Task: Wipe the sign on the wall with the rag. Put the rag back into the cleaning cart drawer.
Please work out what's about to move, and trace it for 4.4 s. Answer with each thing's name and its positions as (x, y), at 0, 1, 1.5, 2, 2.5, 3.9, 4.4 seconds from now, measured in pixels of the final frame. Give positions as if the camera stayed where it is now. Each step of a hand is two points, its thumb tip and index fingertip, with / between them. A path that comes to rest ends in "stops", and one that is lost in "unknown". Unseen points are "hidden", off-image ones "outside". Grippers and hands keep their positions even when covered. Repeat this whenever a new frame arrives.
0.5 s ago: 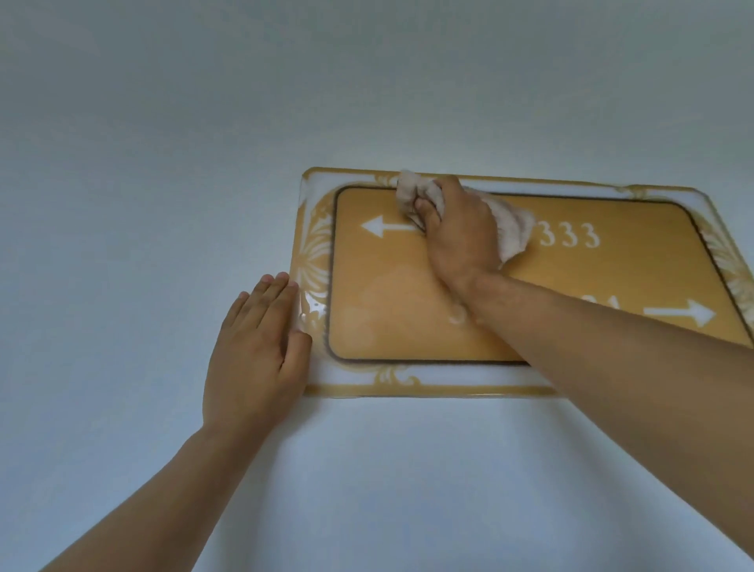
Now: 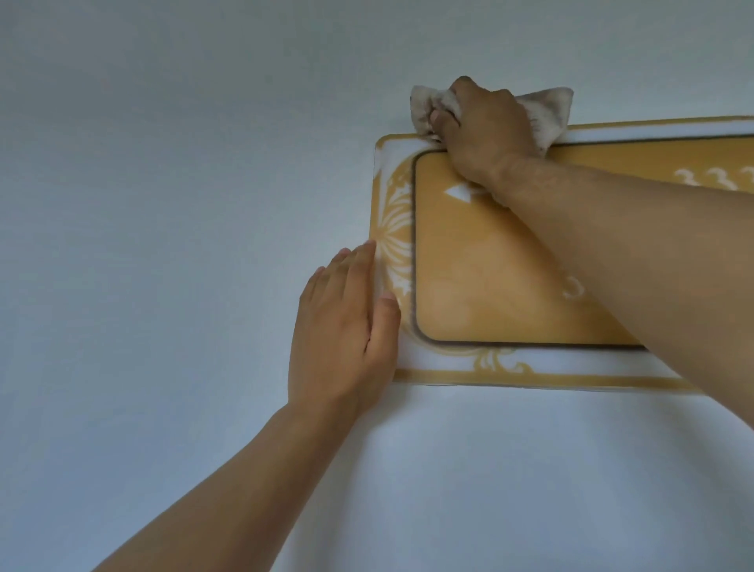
off-white rag: (495, 116) (438, 237) (442, 342) (520, 481) outside hidden hidden
left hand: (378, 290)/(369, 241) (382, 305)/(331, 255) (396, 439)/(351, 354) outside/(405, 496) outside unknown
right hand: (438, 107)/(452, 108) (383, 268)/(381, 238) (387, 385)/(368, 331) (476, 522)/(440, 492) outside unknown

